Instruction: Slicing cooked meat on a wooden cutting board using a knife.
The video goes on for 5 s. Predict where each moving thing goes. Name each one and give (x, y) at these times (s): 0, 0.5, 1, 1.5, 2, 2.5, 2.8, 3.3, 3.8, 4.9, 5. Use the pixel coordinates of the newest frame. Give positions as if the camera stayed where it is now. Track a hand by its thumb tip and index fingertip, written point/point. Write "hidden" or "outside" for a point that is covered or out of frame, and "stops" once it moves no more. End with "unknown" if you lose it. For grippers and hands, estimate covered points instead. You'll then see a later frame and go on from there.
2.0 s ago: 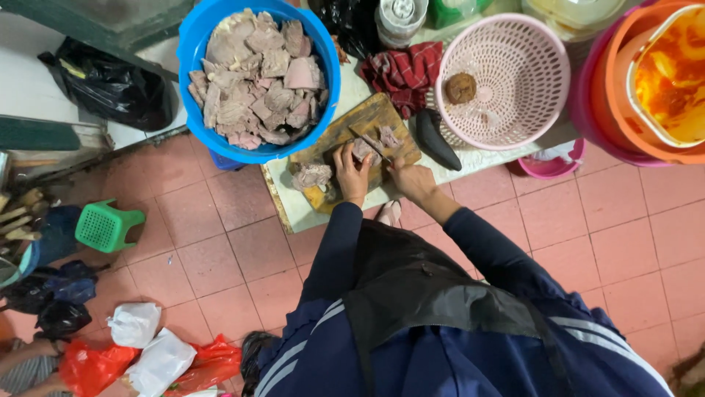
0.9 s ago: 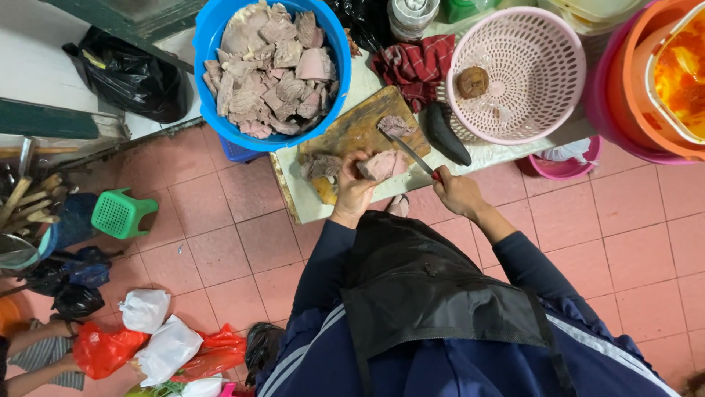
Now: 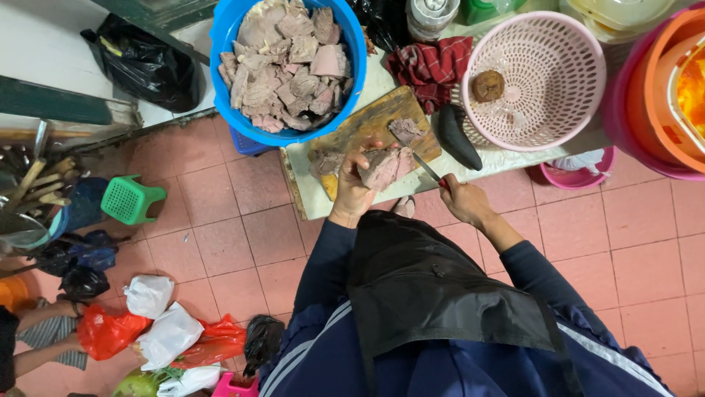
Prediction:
kitchen knife with red handle: (428, 170) (432, 163) (401, 167) (401, 166) (385, 152) (393, 156) (406, 168) (401, 158) (399, 159) (381, 153) (382, 153)
smooth chunk of cooked meat: (384, 167) (381, 144) (377, 157) (377, 157) (374, 150) (376, 150) (374, 152) stops
left hand: (388, 180)/(367, 172) (389, 148)/(381, 140) (379, 155)/(371, 145) (385, 154)/(376, 146) (383, 154)/(375, 147) (383, 154)/(373, 146) (380, 151)/(374, 144) (381, 153)/(374, 147) stops
right hand: (442, 192)/(446, 184) (444, 189)/(446, 179) (425, 195)/(418, 175) (430, 195)/(413, 173) (402, 171)/(387, 151) (407, 181)/(399, 160) (429, 195)/(419, 174) (416, 177)/(406, 156) (421, 181)/(408, 161) (396, 172)/(383, 153) (398, 175)/(385, 156)

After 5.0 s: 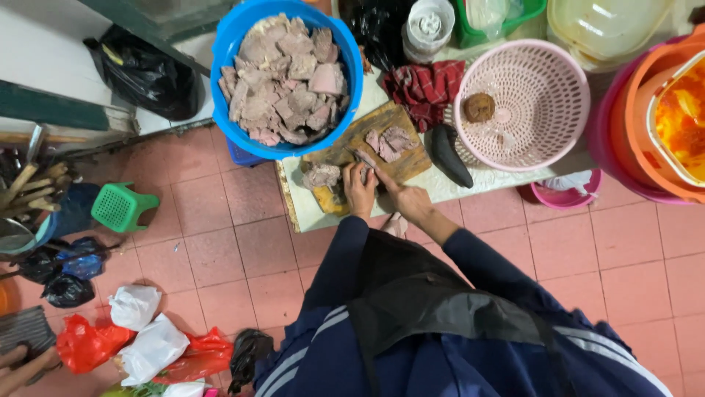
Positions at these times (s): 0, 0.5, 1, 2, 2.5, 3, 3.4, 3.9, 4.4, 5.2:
kitchen knife with red handle: (376, 168) (384, 175) (398, 169) (402, 170) (398, 181) (396, 193) (392, 192) (403, 185) (402, 186) (377, 166)
left hand: (372, 169)/(364, 164) (371, 169)/(363, 165) (381, 181)/(363, 170) (376, 174)/(359, 167) (377, 182)/(370, 177) (372, 185)/(370, 177) (373, 185)/(370, 176) (383, 184)/(372, 174) (381, 174)/(373, 169) (381, 176)/(375, 171)
right hand: (390, 189)/(378, 170) (393, 197)/(383, 176) (407, 190)/(401, 168) (418, 197)/(410, 174) (415, 209)/(405, 186) (418, 216)/(402, 195) (421, 216)/(405, 200) (421, 213)/(412, 193) (426, 210)/(412, 190) (393, 187)/(382, 170)

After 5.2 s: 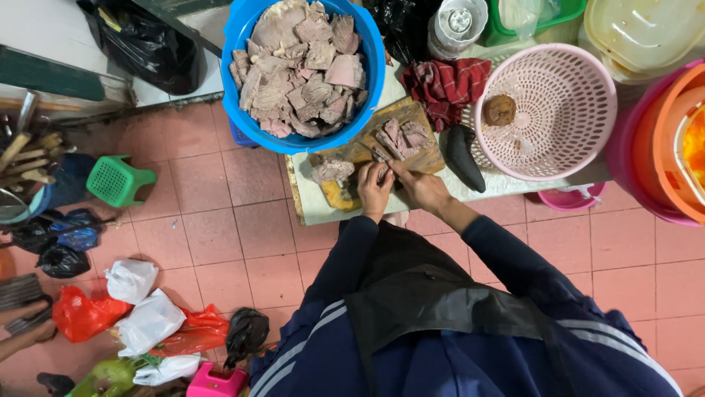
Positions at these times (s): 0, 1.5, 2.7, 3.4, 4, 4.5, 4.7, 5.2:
kitchen knife with red handle: (387, 160) (389, 166) (401, 186) (404, 195) (482, 185) (468, 184) (465, 179) (458, 182)
handful of meat slices: (402, 138) (402, 138) (402, 138) (402, 138) (407, 135) (423, 127) (386, 84) hidden
left hand: (390, 170)/(384, 165) (386, 170)/(383, 168) (381, 173)/(379, 174) (375, 169)/(375, 177) (420, 147)/(424, 132) (424, 131)/(430, 111) (388, 81)/(392, 65) (402, 183)/(410, 172)
right hand: (402, 182)/(392, 164) (402, 190)/(393, 172) (420, 210)/(409, 190) (418, 213)/(409, 192) (482, 216)/(487, 188) (472, 219)/(475, 192) (471, 213)/(476, 189) (463, 217)/(465, 189)

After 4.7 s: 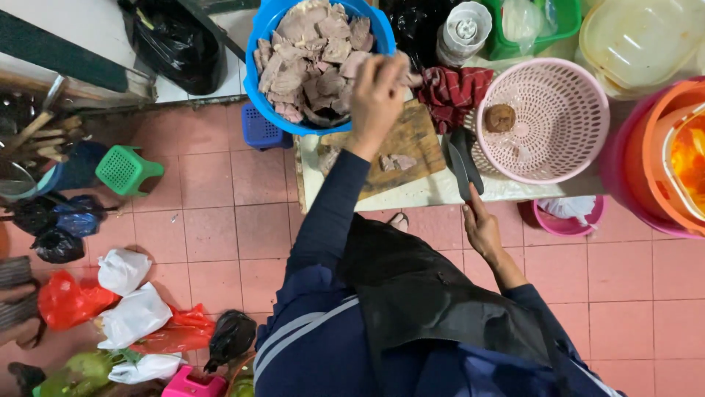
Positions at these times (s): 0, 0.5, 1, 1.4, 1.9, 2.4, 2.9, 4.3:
kitchen knife with red handle: (462, 176) (454, 179) (444, 180) (436, 183) (411, 192) (424, 171) (421, 176) (397, 167)
rough chunk of cooked meat: (329, 161) (329, 161) (337, 163) (343, 165) (386, 169) (381, 168) (384, 153) (378, 154)
small leftover meat slices: (397, 162) (390, 166) (350, 72) hidden hidden hidden hidden hidden
left hand: (397, 74)/(401, 56) (402, 179)/(410, 168) (362, 92)/(374, 81) (337, 175)/(335, 152) (388, 159)/(360, 142) (380, 167)/(348, 149) (373, 158)/(385, 156) (383, 149)/(379, 143)
right hand: (465, 209)/(471, 186) (457, 212)/(461, 185) (446, 209)/(448, 184) (440, 212)/(442, 186) (417, 210)/(409, 190) (435, 199)/(432, 175) (431, 204)/(429, 179) (419, 199)/(407, 174)

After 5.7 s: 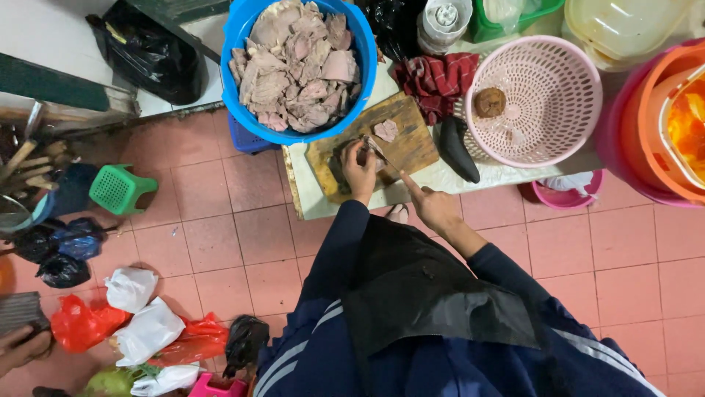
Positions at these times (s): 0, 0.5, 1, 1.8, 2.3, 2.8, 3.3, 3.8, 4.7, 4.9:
kitchen knife with red handle: (393, 167) (386, 161) (388, 164) (389, 165) (374, 155) (388, 160) (394, 174) (376, 157) (395, 171) (402, 171)
right hand: (412, 195)/(402, 175) (405, 187)/(392, 165) (407, 190)/(398, 168) (409, 191)/(398, 170) (387, 173)/(373, 150) (402, 187)/(395, 166) (413, 204)/(403, 180) (387, 178)/(376, 156) (414, 203)/(405, 180) (417, 200)/(411, 176)

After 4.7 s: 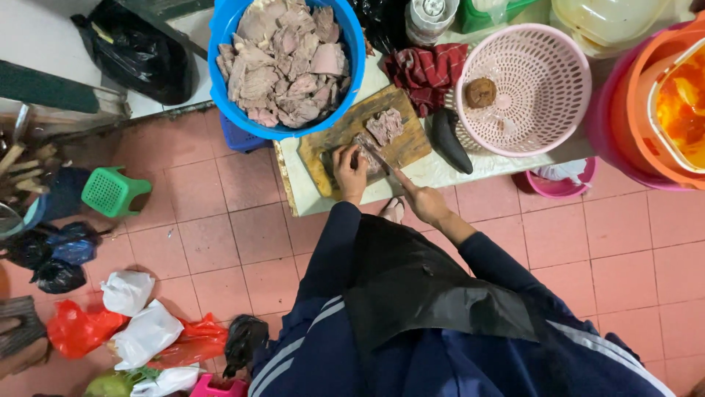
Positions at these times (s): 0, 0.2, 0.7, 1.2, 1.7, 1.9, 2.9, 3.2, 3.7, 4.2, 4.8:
kitchen knife with red handle: (386, 163) (393, 164) (387, 169) (391, 154) (380, 163) (387, 176) (397, 173) (391, 166) (386, 165) (392, 167) (392, 167)
left hand: (361, 154)/(358, 145) (362, 156)/(358, 146) (361, 157)/(355, 146) (359, 173)/(344, 160) (369, 169)/(349, 145) (362, 172)/(349, 132) (358, 174)/(355, 182) (364, 168)/(341, 153) (382, 174)/(344, 135) (365, 157)/(355, 121) (360, 184)/(357, 140)
right hand: (406, 195)/(396, 172) (408, 192)/(402, 168) (406, 197)/(397, 176) (402, 179)/(396, 158) (389, 193)/(386, 168) (398, 200)/(393, 177) (402, 193)/(399, 174) stops

